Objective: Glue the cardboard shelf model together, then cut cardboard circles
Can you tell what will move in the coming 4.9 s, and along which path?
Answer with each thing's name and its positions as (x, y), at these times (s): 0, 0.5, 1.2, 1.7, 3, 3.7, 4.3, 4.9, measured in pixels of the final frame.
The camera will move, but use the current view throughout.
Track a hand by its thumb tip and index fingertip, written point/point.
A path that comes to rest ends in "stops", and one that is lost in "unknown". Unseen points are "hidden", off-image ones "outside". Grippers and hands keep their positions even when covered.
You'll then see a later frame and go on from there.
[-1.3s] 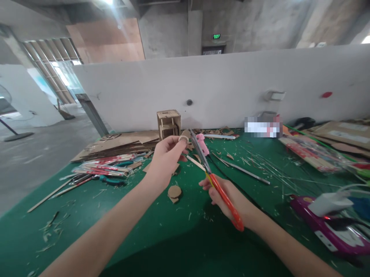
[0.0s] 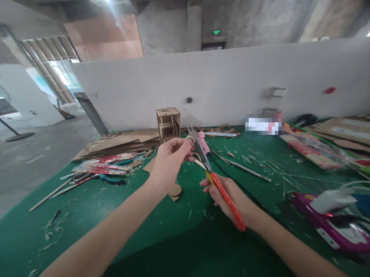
left hand: (194, 140)/(194, 147) (196, 140)/(196, 148) (192, 139)/(190, 147) (193, 140)/(191, 148) (190, 142)/(189, 148) (191, 146)/(188, 149) (191, 139)/(187, 140) (192, 143)/(191, 148)
right hand: (206, 186)/(205, 190) (205, 181)/(219, 198) (206, 190)/(203, 188) (206, 191)/(204, 189) (206, 193)/(203, 190) (205, 187)/(211, 195) (206, 187)/(208, 192) (205, 187)/(208, 190)

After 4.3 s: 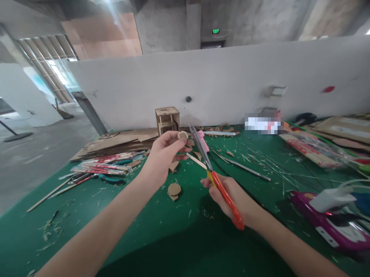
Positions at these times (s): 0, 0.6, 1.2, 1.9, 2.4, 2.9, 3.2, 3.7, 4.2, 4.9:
small cardboard circle: (183, 137) (187, 141) (187, 141) (186, 142) (186, 144) stops
left hand: (190, 138)/(187, 140) (192, 142)/(191, 147) (191, 143)/(188, 149) (191, 144)/(188, 147) (191, 146)/(188, 149) (189, 146)/(187, 147) (188, 146)/(186, 148) (186, 146)/(183, 151) (185, 147)/(183, 150) (184, 151)/(184, 152)
right hand: (206, 186)/(208, 192) (205, 186)/(208, 189) (206, 183)/(217, 197) (207, 190)/(204, 190) (205, 184)/(219, 197) (204, 190)/(211, 196) (206, 191)/(208, 195) stops

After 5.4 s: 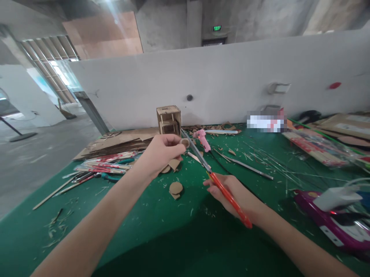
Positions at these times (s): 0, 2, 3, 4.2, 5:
red and yellow scissors: (212, 174) hidden (225, 165) (215, 172) (213, 173)
small cardboard circle: (184, 143) hidden (184, 138) (187, 136) (188, 139)
left hand: (184, 150)/(184, 151) (186, 161)/(188, 160) (189, 139)/(188, 140) (191, 142)/(185, 133) (192, 144)/(186, 138)

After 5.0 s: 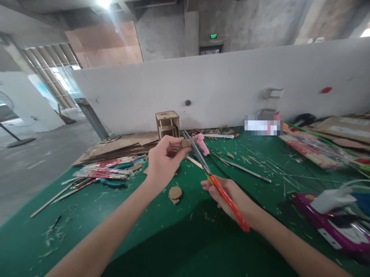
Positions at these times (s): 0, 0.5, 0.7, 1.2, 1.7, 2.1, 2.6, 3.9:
small cardboard circle: (186, 144) (187, 145) (185, 143) (178, 142) (178, 139) (183, 141) (184, 145) (181, 142)
left hand: (190, 149)/(184, 143) (191, 151)/(184, 146) (189, 146)/(182, 141) (179, 140)/(175, 140) (180, 142)/(176, 134) (186, 147)/(183, 137) (189, 150)/(181, 144) (182, 141)/(178, 141)
right hand: (205, 187)/(205, 191) (205, 185)/(218, 200) (206, 183)/(218, 198) (208, 182)/(211, 192) (209, 177)/(210, 191) (210, 177)/(211, 193) (204, 193)/(209, 200) (205, 189)/(209, 199)

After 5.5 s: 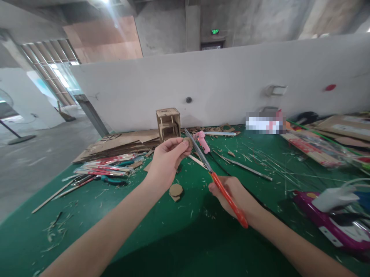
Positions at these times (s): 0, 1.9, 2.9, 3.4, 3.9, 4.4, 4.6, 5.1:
red and yellow scissors: (213, 175) (214, 172) (210, 179) (211, 178) (216, 160) (210, 171) (210, 172) (202, 184)
small cardboard circle: (188, 145) (183, 172) stops
notched cardboard sheet: hidden (165, 162) (156, 176) (160, 159) (164, 144) (178, 157) (179, 161) (141, 183)
left hand: (189, 141)/(186, 143) (166, 168)/(167, 166) (168, 162)/(171, 158) unknown
right hand: (206, 182)/(218, 197) (213, 180)/(227, 183) (211, 181)/(213, 182) (229, 190)/(224, 187) (214, 174)/(226, 179) (210, 186)/(219, 187) (208, 185)/(221, 188) (200, 197)/(217, 202)

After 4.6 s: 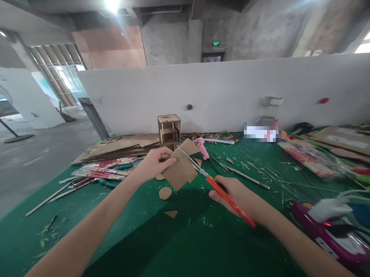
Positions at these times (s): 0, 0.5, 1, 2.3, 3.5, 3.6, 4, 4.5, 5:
red and yellow scissors: (209, 178) (201, 190) (213, 174) (218, 169) (219, 167) (221, 167) (218, 168) (215, 171) (215, 171)
small cardboard circle: (182, 178) (182, 178) (182, 178) (182, 178) hidden hidden (199, 171) (203, 177) (207, 183)
notched cardboard sheet: (180, 167) (141, 188) hidden (144, 174) stops
small square cardboard piece: hidden hidden hidden (183, 157) (183, 177) (185, 176) hidden hidden hidden
left hand: (179, 160)/(176, 161) (153, 174)/(149, 177) unknown
right hand: (206, 191)/(219, 195) (198, 203)/(216, 209) (207, 180)/(214, 193) (215, 173)/(219, 190) (216, 171)/(221, 188) (218, 168)/(221, 188) (207, 182)/(210, 186) (203, 189)/(213, 187) (204, 188)/(211, 186)

